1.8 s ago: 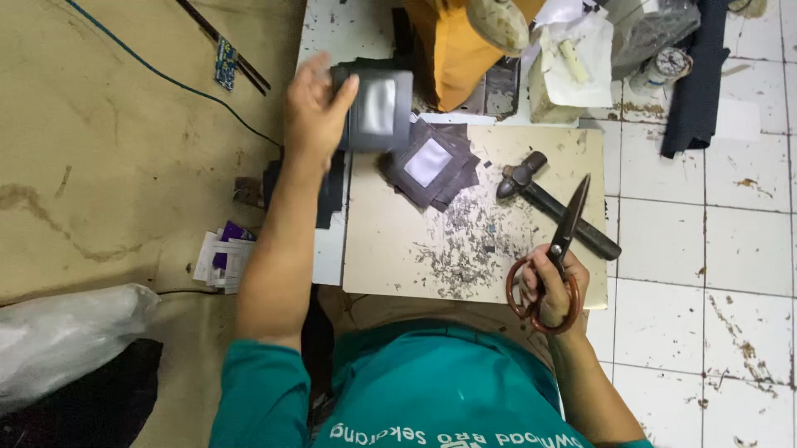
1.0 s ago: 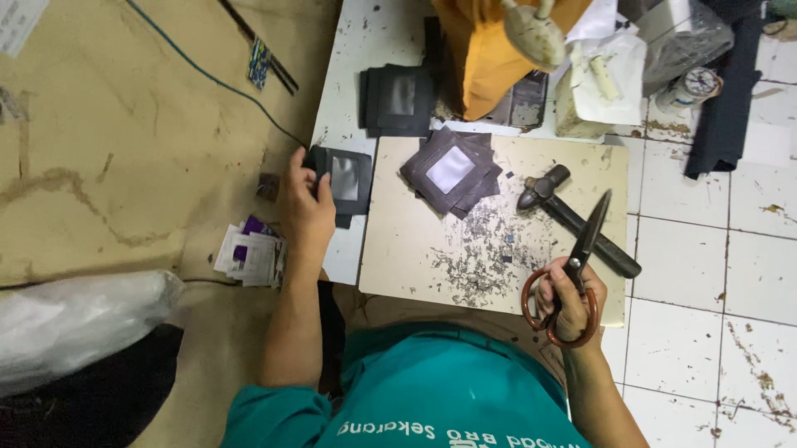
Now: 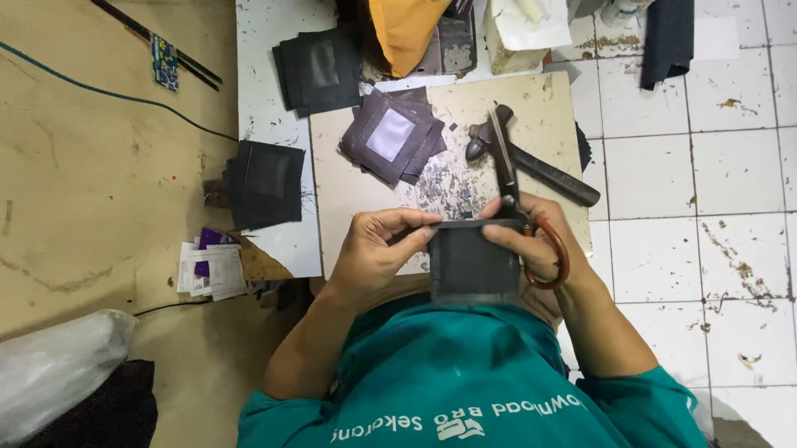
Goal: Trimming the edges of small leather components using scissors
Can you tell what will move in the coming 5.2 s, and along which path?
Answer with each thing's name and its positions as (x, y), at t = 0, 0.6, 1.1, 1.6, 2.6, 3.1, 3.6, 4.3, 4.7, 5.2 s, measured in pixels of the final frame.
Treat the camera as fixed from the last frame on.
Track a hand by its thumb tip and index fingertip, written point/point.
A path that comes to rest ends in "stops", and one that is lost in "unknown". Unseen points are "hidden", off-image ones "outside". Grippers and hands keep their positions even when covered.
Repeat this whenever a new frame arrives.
scissors with red-brown handles: (516, 207) (467, 290) (467, 288) (466, 287) (500, 239) (485, 307) (483, 306) (518, 246) (540, 260) (534, 262)
black leather piece with window: (474, 261) (470, 228) (473, 228) (457, 222) (433, 297) (434, 296) (435, 294) (464, 279) (476, 265) (482, 266)
left hand: (434, 231)/(441, 214) (420, 220)/(423, 208) (420, 224)/(425, 212) (417, 218)/(423, 209) (441, 276)/(442, 264) (436, 268)/(446, 253) (440, 270)/(451, 254) (450, 253)/(455, 233) (445, 242)/(447, 231) (450, 245)/(452, 235)
right hand: (479, 227)/(484, 208) (490, 291)/(444, 310) (487, 289)/(445, 307) (475, 290)/(442, 299) (467, 257)/(472, 243) (474, 299)/(464, 298) (471, 299)/(466, 306) (486, 270)/(492, 248) (529, 274)/(552, 250) (555, 255)/(542, 246)

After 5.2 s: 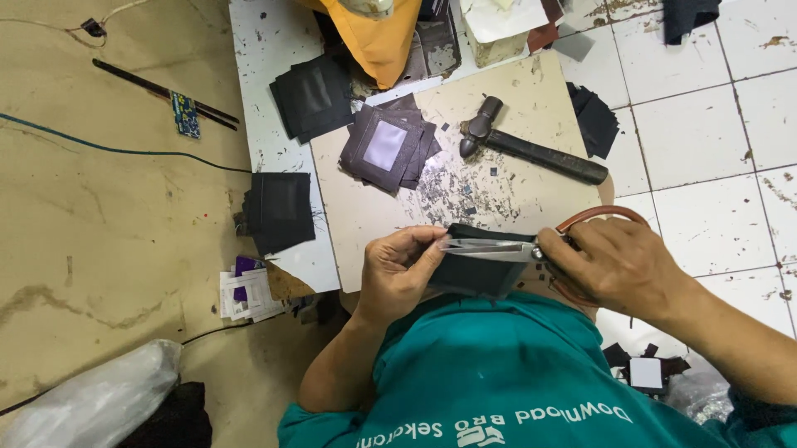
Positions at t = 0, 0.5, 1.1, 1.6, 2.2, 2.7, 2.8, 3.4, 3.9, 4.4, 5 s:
scissors with red-brown handles: (538, 251) (549, 245) (549, 239) (547, 241) (544, 240) (543, 245) (542, 244) (467, 250) (499, 248) (489, 291) (489, 293)
black leather piece with window: (481, 263) (487, 265) (489, 265) (486, 264) (487, 269) (485, 270) (484, 268) (464, 239) (443, 282) stops
left hand: (446, 245)/(447, 236) (450, 248)/(452, 240) (449, 247)/(451, 243) (449, 250)/(454, 246) (448, 252)/(449, 251) (449, 253)/(451, 252) (448, 250)/(450, 251) (447, 254)/(445, 248) (441, 265)/(445, 238) (434, 268)/(445, 231) (429, 263)/(443, 231)
right hand: (560, 242)/(543, 234) (578, 223)/(559, 225) (565, 241)/(556, 220) (577, 225)/(560, 218) (566, 230)/(555, 223) (564, 242)/(561, 233) (564, 244)/(563, 233) (476, 263)/(453, 234) (466, 239)/(479, 239) (473, 289)/(474, 295) (473, 290)/(469, 299)

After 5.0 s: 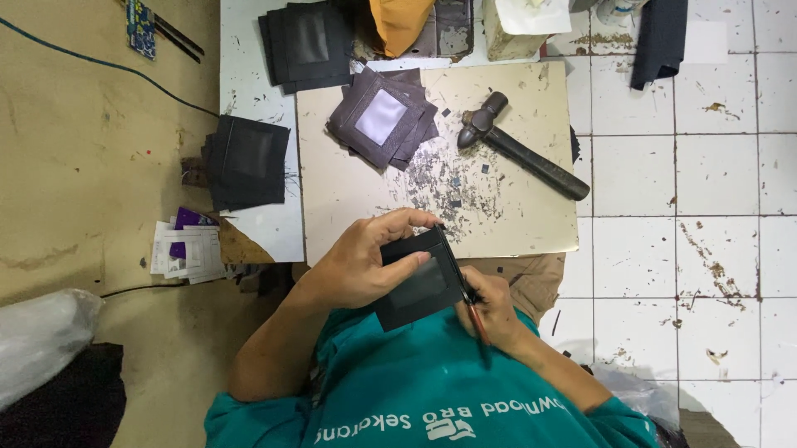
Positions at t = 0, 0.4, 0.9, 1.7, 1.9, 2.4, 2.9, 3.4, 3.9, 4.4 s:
scissors with red-brown handles: (466, 292) (515, 234) (523, 210) (517, 209) (514, 208) (491, 217) (504, 223) (529, 221) (442, 283) (440, 281)
black leather piece with window: (417, 279) (401, 236) (315, 46) stops
black leather piece with window: (254, 156) (254, 156) (254, 156) (258, 154) (255, 156) (308, 166) (449, 237) (436, 230) (447, 224) (451, 228)
left hand: (420, 254)/(439, 224) (391, 211)/(400, 187) (272, 83)/(215, 50) (290, 176)/(267, 158) (287, 171)/(283, 164) (282, 195)/(289, 191) (397, 223)/(399, 192) (393, 212)/(397, 193) (397, 215)/(398, 192) (402, 217)/(407, 193)
right hand: (450, 287)/(445, 295) (499, 235)/(491, 247) (506, 213)/(496, 219) (500, 209)/(493, 216) (495, 208)/(489, 214) (464, 226)/(461, 225) (464, 232)/(474, 226) (501, 222)/(502, 212) (461, 277)/(420, 297) (455, 278)/(418, 292)

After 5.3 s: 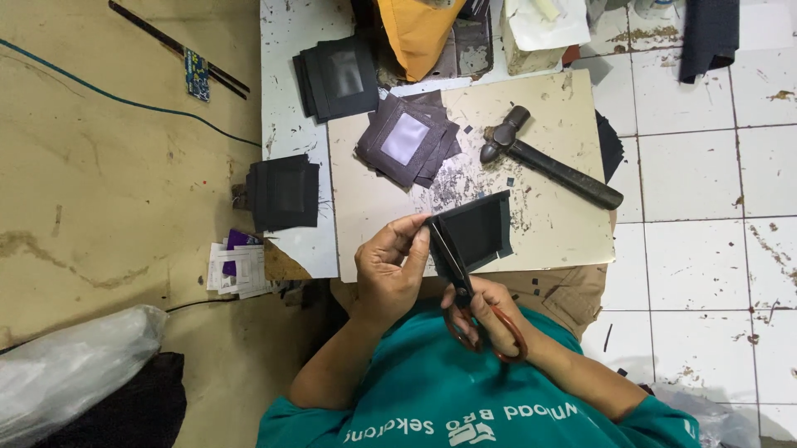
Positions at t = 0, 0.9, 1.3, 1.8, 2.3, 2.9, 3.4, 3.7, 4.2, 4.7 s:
scissors with red-brown handles: (464, 294) (466, 246) (511, 251) (501, 310) (502, 311) (522, 284) (528, 261) (546, 268) (548, 261) (550, 261)
black leather piece with window: (473, 234) (455, 267) (451, 298) (453, 298) (453, 297) (471, 262) (475, 279) (479, 272) (486, 272) (489, 277)
left hand: (425, 233)/(429, 216) (442, 252)/(435, 232) (453, 273)/(459, 261) (455, 267)/(468, 253) (456, 268)/(469, 254) (446, 240)/(442, 221) (456, 246)/(462, 235) (455, 243)/(456, 235) (460, 248)/(461, 237) (461, 254)/(463, 245)
right hand: (470, 291)/(439, 306) (466, 250)/(454, 229) (480, 264)/(481, 255) (490, 303)/(482, 303) (484, 305)/(486, 315) (514, 285)/(490, 290) (502, 283)/(500, 261) (565, 290)/(554, 255) (581, 250)/(560, 248) (572, 248)/(558, 246)

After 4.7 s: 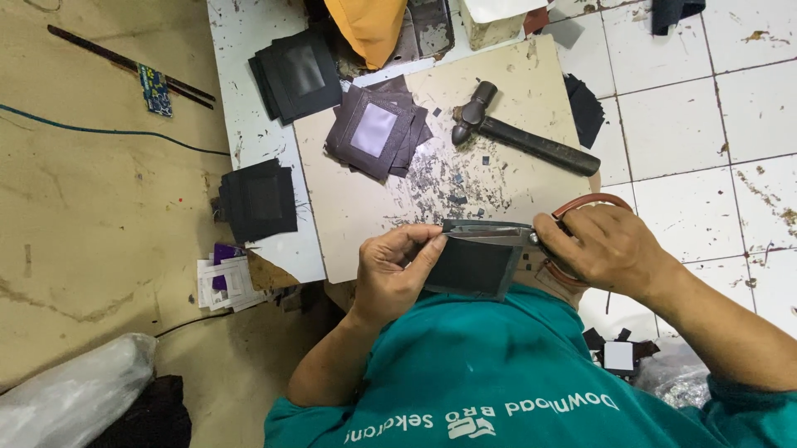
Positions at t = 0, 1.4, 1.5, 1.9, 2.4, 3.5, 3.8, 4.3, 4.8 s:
scissors with red-brown handles: (534, 236) (486, 240) (507, 230) (490, 282) (489, 283) (528, 192) (532, 191) (492, 205) (525, 201)
black leather piece with window: (476, 260) (442, 272) (434, 279) (437, 274) (436, 275) (292, 75) stops
black leather piece with window: (260, 199) (260, 199) (260, 199) (260, 199) (260, 199) (260, 199) (250, 197) (422, 236) (445, 236)
left hand: (442, 242)/(443, 232) (447, 256)/(449, 231) (442, 255)/(446, 228) (433, 252)/(444, 212) (434, 251)/(445, 224) (303, 188)/(243, 185) (299, 195)/(270, 185) (384, 235)/(387, 224) (402, 220)/(405, 208)
right hand: (554, 221)/(540, 221) (466, 235)/(466, 231) (466, 232)/(474, 222) (472, 280)/(472, 289) (474, 284)/(468, 286) (512, 198)/(504, 207) (515, 199)/(508, 204) (471, 220)/(475, 208) (490, 215)/(499, 195)

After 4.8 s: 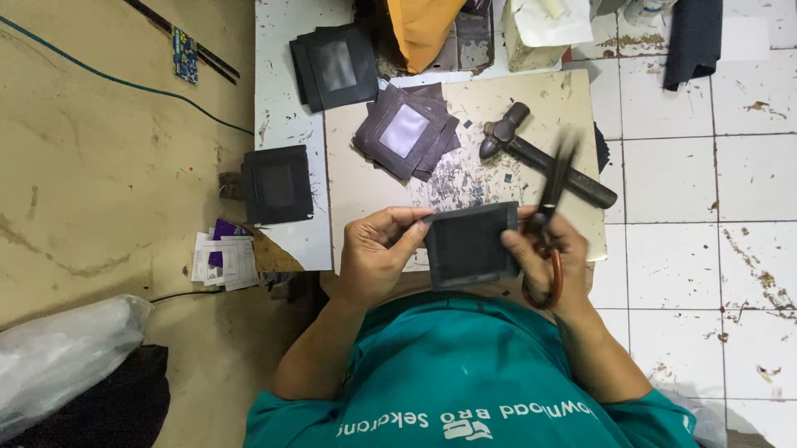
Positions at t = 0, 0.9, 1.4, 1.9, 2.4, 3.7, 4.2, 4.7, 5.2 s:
scissors with red-brown handles: (543, 224) (475, 291) (477, 291) (501, 255) (519, 240) (516, 280) (533, 247) (556, 263) (554, 257)
black leather piece with window: (472, 245) (482, 231) (481, 233) (462, 251) (446, 297) (456, 289) (492, 282) (530, 263) (533, 268)
left hand: (425, 224)/(430, 213) (436, 227)/(440, 215) (435, 223)/(442, 214) (441, 230)/(446, 209) (455, 274)/(462, 262) (460, 265)/(468, 253) (465, 244)/(471, 229) (468, 245)/(471, 231) (469, 248)/(472, 240)
right hand: (507, 233)/(518, 215) (486, 299)/(452, 309) (493, 290)/(456, 310) (473, 254)/(485, 233) (487, 250)/(491, 238) (512, 286)/(489, 284) (499, 267)/(504, 246) (566, 272)/(565, 249) (587, 244)/(570, 244)

